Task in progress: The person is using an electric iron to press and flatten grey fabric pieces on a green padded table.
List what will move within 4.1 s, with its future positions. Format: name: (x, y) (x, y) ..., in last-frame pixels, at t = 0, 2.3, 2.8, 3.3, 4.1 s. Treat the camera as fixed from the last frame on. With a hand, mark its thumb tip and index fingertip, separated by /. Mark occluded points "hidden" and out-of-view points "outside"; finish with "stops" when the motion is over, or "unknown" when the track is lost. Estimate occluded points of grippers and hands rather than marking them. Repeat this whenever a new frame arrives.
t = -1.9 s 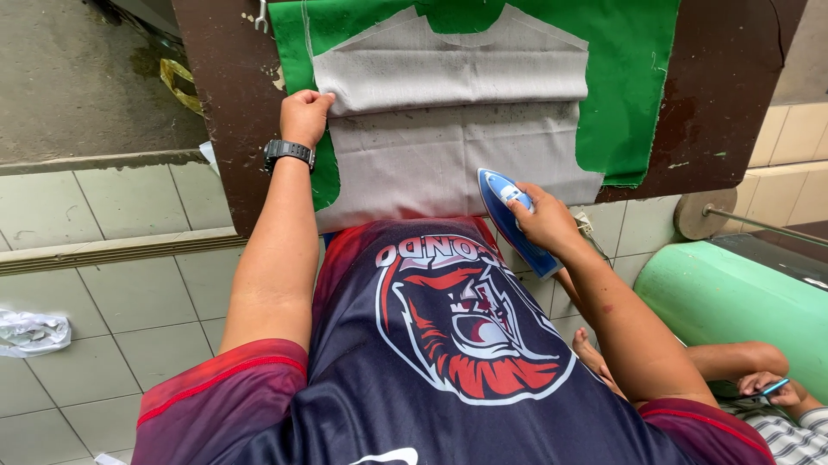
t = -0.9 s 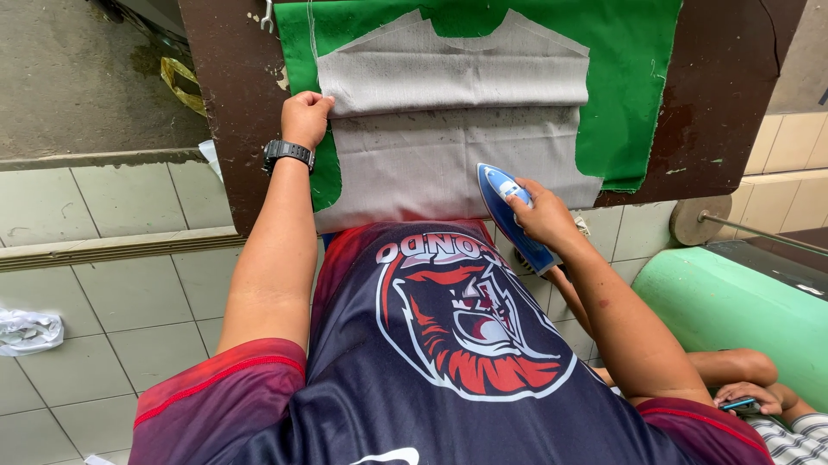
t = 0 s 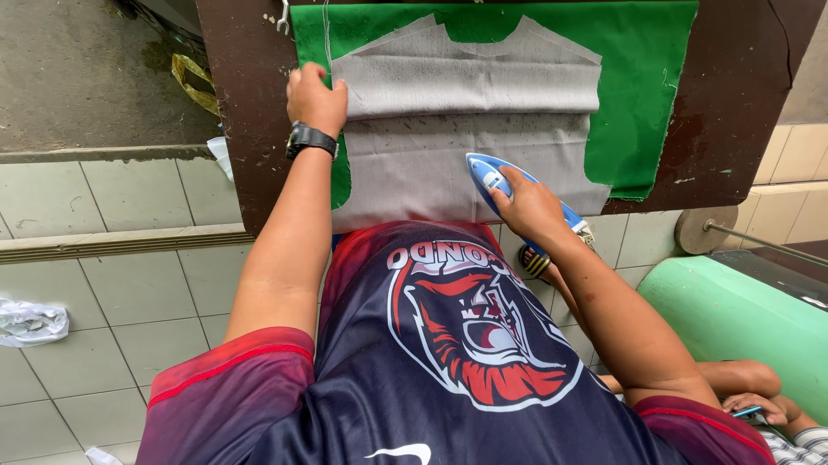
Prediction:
blue and white electric iron: (517, 196) (509, 177) (579, 194) (643, 160) (638, 108)
right hand: (495, 190)/(503, 170) (472, 186)/(482, 159) (577, 186)/(585, 169) (643, 155)/(649, 133) (637, 125)/(637, 86)

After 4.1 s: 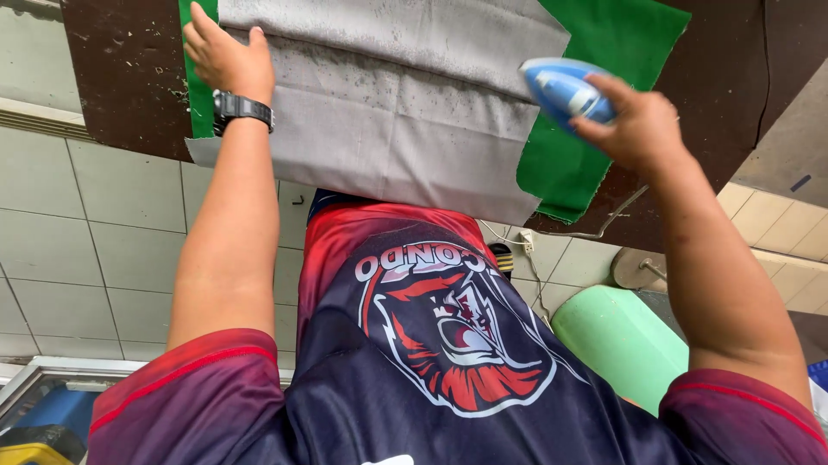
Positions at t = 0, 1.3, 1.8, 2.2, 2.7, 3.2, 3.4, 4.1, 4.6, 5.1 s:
blue and white electric iron: (582, 103) (432, 59) (384, 62) (323, 31) (292, 7) outside (526, 31) (616, 124) (616, 124) (572, 129)
grey fabric piece: (388, 84) hidden (376, 80) (370, 64) (372, 55) (371, 72) (366, 69) (391, 78) stops
right hand: (575, 123)/(590, 76) (409, 89)/(412, 48) (354, 94)/(362, 54) (294, 64)/(298, 14) (268, 46)/outside outside (508, 28)/outside (502, 198)/(516, 189) (572, 150)/(599, 135) (555, 136)/(574, 99)

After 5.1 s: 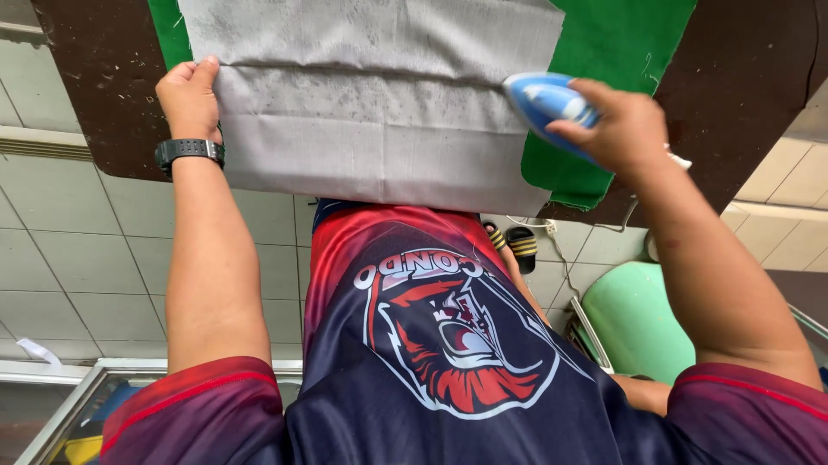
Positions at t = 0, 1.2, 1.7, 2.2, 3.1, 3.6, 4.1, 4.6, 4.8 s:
blue and white electric iron: (576, 116) (550, 75) (535, 122) (546, 105) (497, 64) (486, 92) (427, 76) (365, 65) (338, 53)
grey fabric piece: (378, 84) (376, 90) (371, 79) (370, 85) (370, 86) (365, 85) (366, 92) (354, 80) (354, 75)
left hand: (213, 55)/(207, 78) (197, 44)/(196, 58) (195, 49)/(196, 60) (188, 48)/(190, 58) (186, 45)/(190, 58) (184, 42)/(189, 58) (181, 45)/(187, 51) (188, 43)/(193, 56) (191, 42)/(198, 56)
right hand: (555, 127)/(575, 84) (529, 83)/(552, 40) (499, 144)/(514, 105) (519, 117)/(540, 78) (462, 88)/(477, 43) (447, 122)/(454, 78) (388, 109)/(393, 69) (323, 94)/(334, 55) (296, 83)/(311, 43)

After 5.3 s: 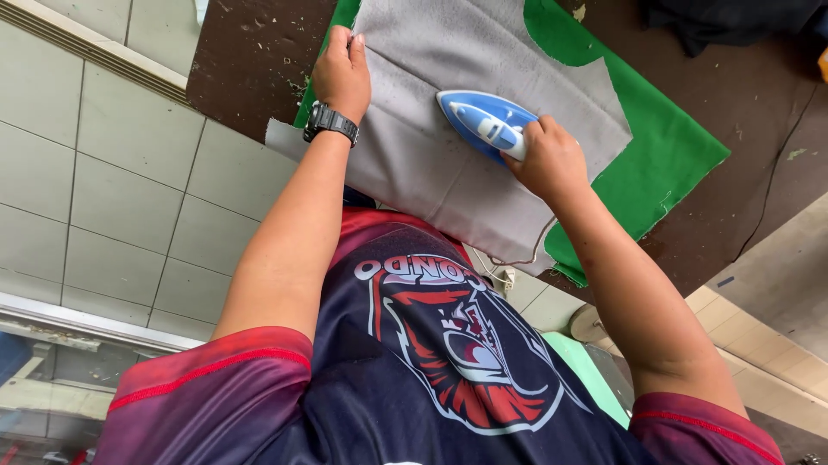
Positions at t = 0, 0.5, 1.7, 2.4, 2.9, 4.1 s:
blue and white electric iron: (495, 128) (501, 131) (449, 97) (415, 82) (460, 28) (500, 140)
grey fabric piece: (463, 127) (465, 124) (449, 110) (447, 109) (458, 127) (454, 136)
left hand: (358, 36)/(353, 47) (360, 36)/(355, 47) (355, 39)/(348, 52) (332, 61)/(335, 75) (353, 57)/(346, 75) (353, 34)/(341, 59)
right hand: (505, 154)/(530, 144) (508, 159)/(532, 141) (464, 131)/(482, 111) (424, 122)/(447, 86) (427, 1)/outside (496, 155)/(533, 147)

